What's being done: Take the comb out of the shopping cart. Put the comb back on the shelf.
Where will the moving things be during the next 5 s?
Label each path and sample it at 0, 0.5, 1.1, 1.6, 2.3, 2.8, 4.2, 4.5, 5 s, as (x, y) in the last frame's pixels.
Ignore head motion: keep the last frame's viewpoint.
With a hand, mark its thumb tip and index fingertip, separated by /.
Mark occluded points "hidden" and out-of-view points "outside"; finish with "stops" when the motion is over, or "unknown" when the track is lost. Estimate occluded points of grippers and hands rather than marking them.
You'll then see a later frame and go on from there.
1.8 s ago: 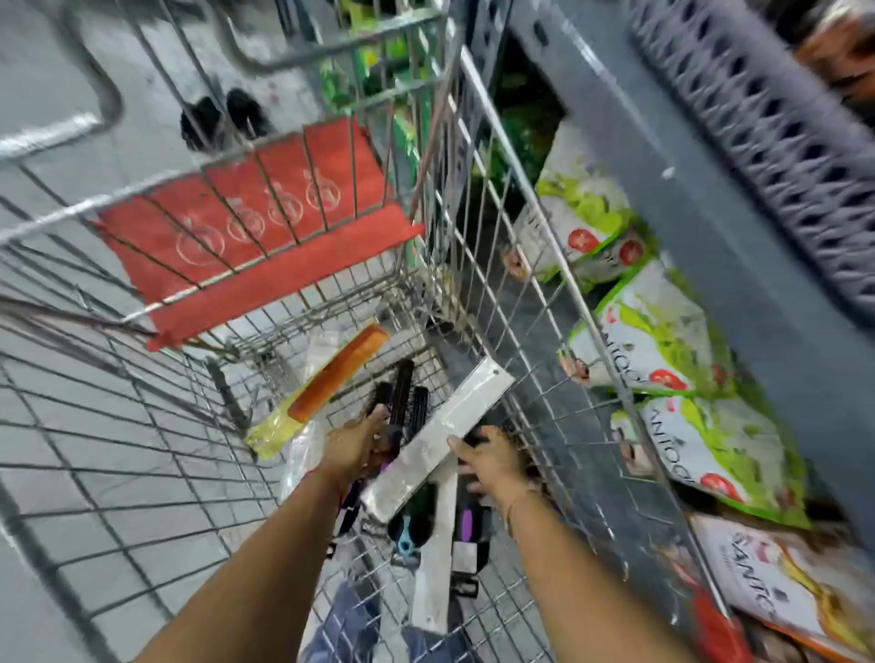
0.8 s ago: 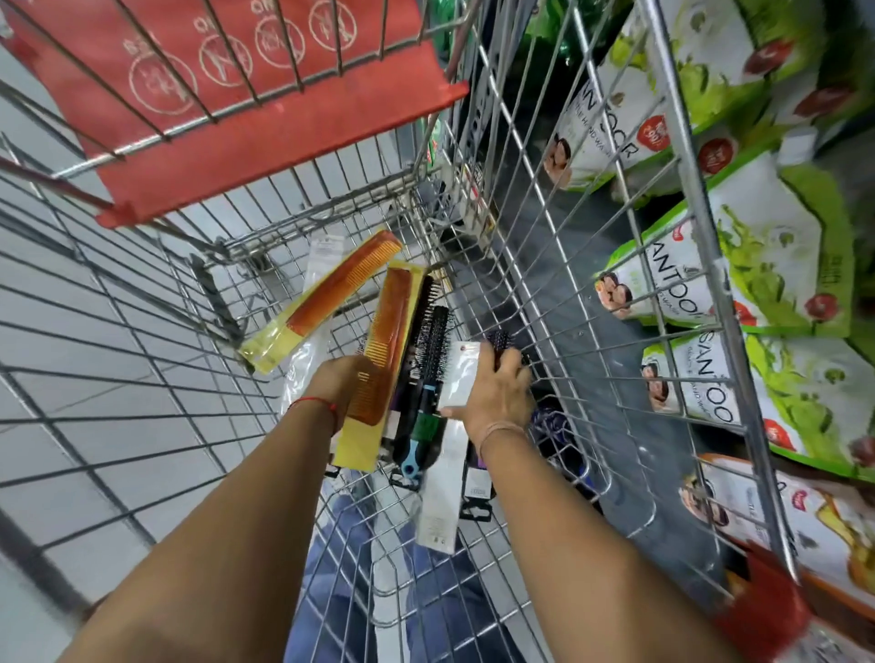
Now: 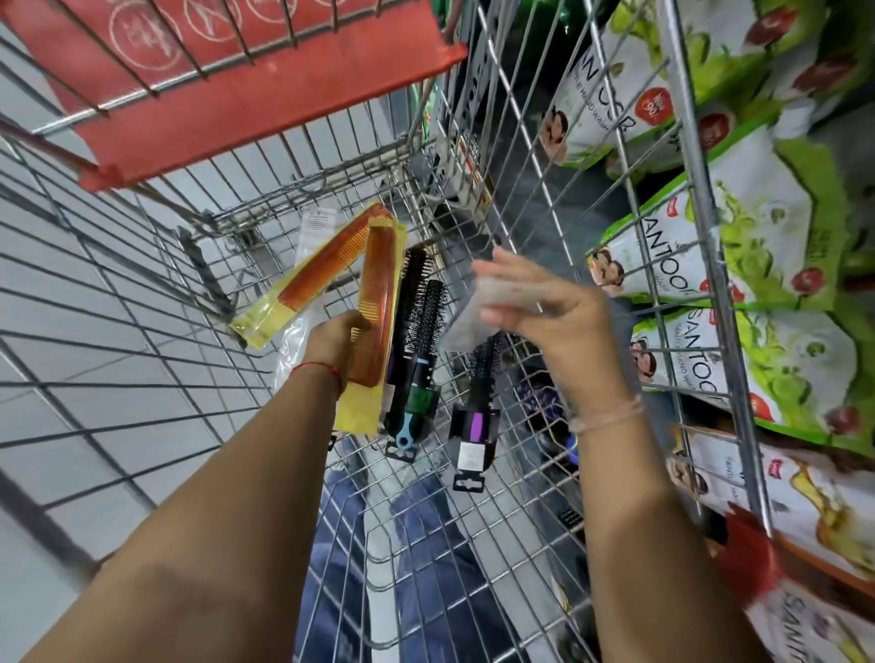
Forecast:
orange comb in yellow sleeve: (372, 324) (377, 321) (370, 329) (374, 334) (368, 343) (407, 301) hidden outside outside
orange comb in yellow sleeve: (489, 309) (432, 359) (445, 373) (428, 405) (401, 383) (479, 371) hidden outside hidden
left hand: (369, 326)/(370, 331) (376, 325)/(380, 328) (371, 345)/(373, 342) (371, 346)/(376, 344) (367, 347)/(374, 350) (397, 324)/(409, 318) unknown
right hand: (477, 316)/(478, 282) (484, 431)/(421, 415) (430, 375)/(454, 327) (423, 395)/(431, 360) (401, 393)/(413, 338) (466, 375)/(484, 360) unknown

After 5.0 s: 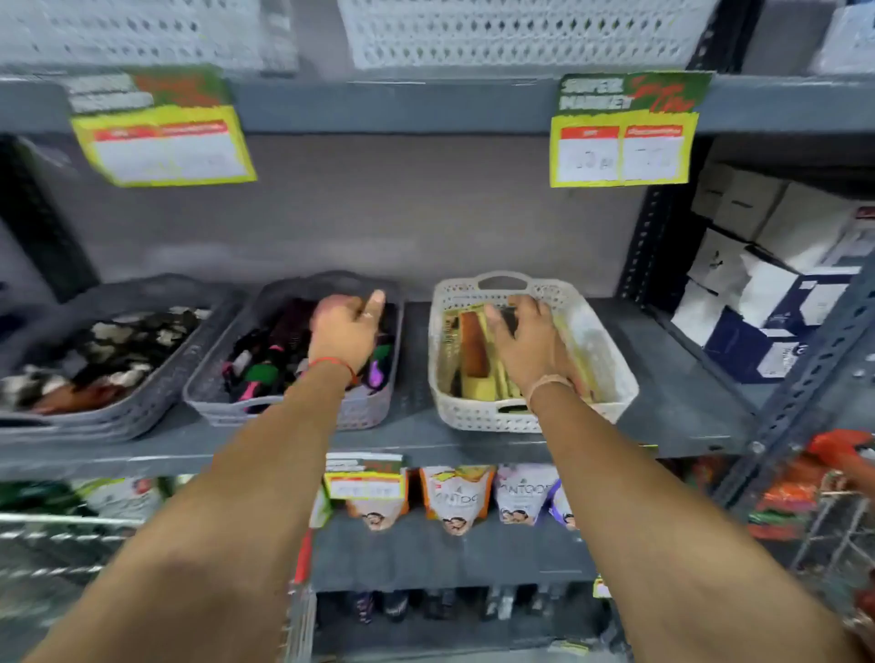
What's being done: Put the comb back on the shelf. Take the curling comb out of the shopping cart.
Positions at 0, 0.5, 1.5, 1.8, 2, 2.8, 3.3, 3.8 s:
black and teal round brush: outside outside outside outside outside outside outside (49, 512)
black and purple round brush: (263, 660) (263, 660) (266, 625) outside outside outside (221, 653) (203, 488)
left hand: (381, 289)/(375, 325) outside outside outside outside outside outside (67, 539)/(67, 526)
right hand: (488, 309)/(506, 308) (95, 451)/(111, 476) (239, 641)/(242, 608) outside outside outside/(231, 653) outside/(224, 657) (171, 574)/(191, 532)

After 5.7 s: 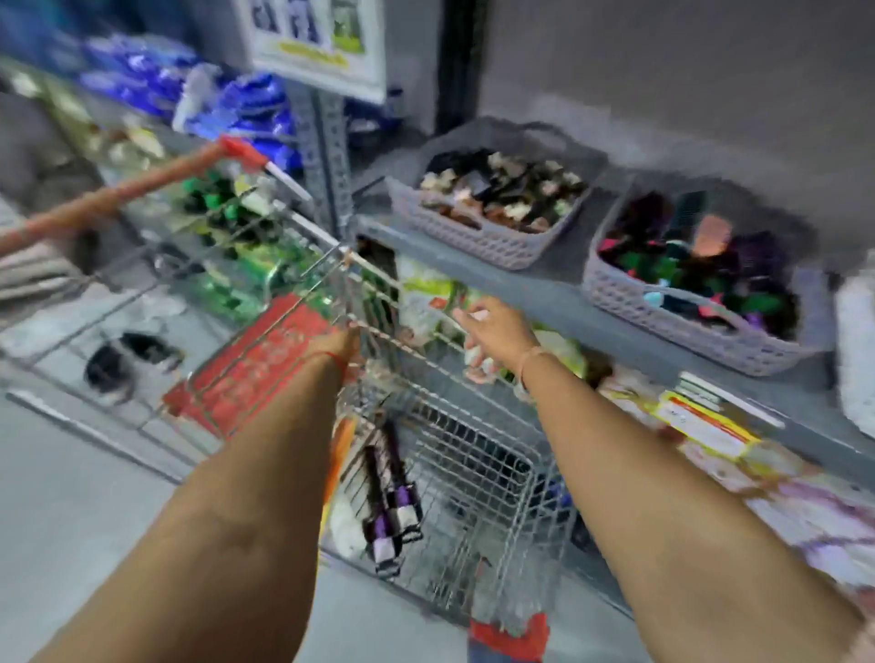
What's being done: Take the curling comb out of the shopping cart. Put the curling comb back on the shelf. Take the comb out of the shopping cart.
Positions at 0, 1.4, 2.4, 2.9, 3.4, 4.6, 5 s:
orange comb in yellow sleeve: (336, 465) (336, 465) hidden hidden hidden (339, 466) (394, 447)
black and purple round brush: (377, 509) (379, 503) (520, 301) (700, 208) (687, 247) hidden hidden
black and purple round brush: (399, 481) (419, 464) (601, 311) (826, 240) (741, 277) hidden hidden
left hand: (353, 321)/(355, 338) (399, 505)/(392, 502) (543, 355)/(541, 340) (702, 200)/(707, 211) (665, 233)/(630, 256) (369, 484)/(335, 484) (383, 471)/(371, 476)
right hand: (451, 309)/(462, 313) (432, 473)/(436, 457) (586, 375)/(610, 355) (839, 265)/(843, 255) (782, 286)/(789, 285) (436, 447)/(434, 446) (424, 441)/(432, 438)

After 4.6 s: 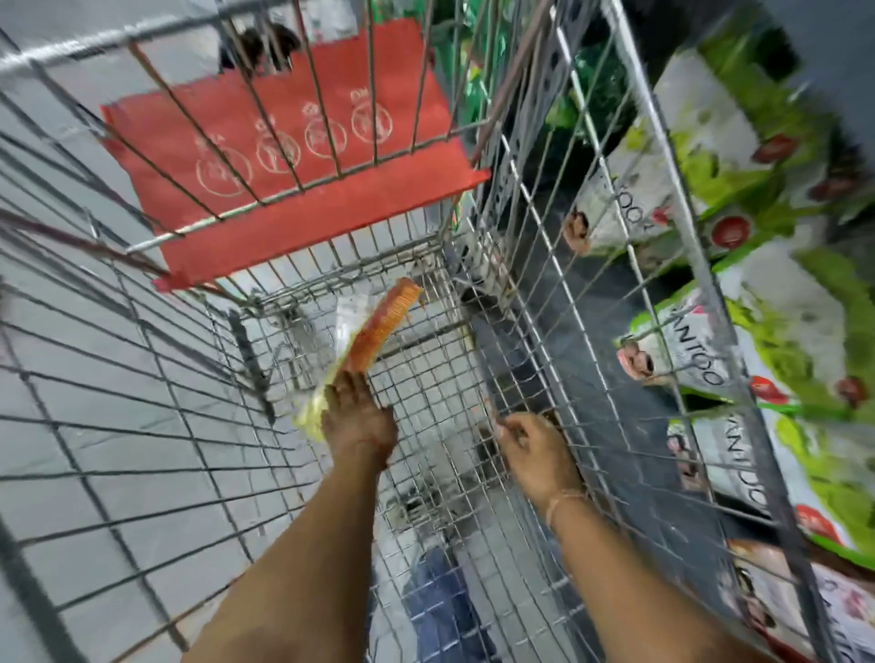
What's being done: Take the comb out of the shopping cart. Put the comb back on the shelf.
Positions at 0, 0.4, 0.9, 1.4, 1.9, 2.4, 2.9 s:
orange comb in yellow sleeve: (361, 355) (441, 386) (404, 386) (388, 393) (430, 355) hidden hidden
orange comb in white-backed sleeve: (350, 328) (350, 328) (449, 412) (445, 400) (513, 389) hidden hidden
left hand: (385, 402)/(349, 368) (407, 407)/(393, 394) (410, 409)/(397, 406) (382, 410)/(372, 414) (429, 411)/(428, 402) unknown
right hand: (496, 429)/(496, 419) (486, 406)/(502, 403) (461, 462)/(476, 414) (452, 439)/(480, 417) (495, 451)/(497, 455) unknown

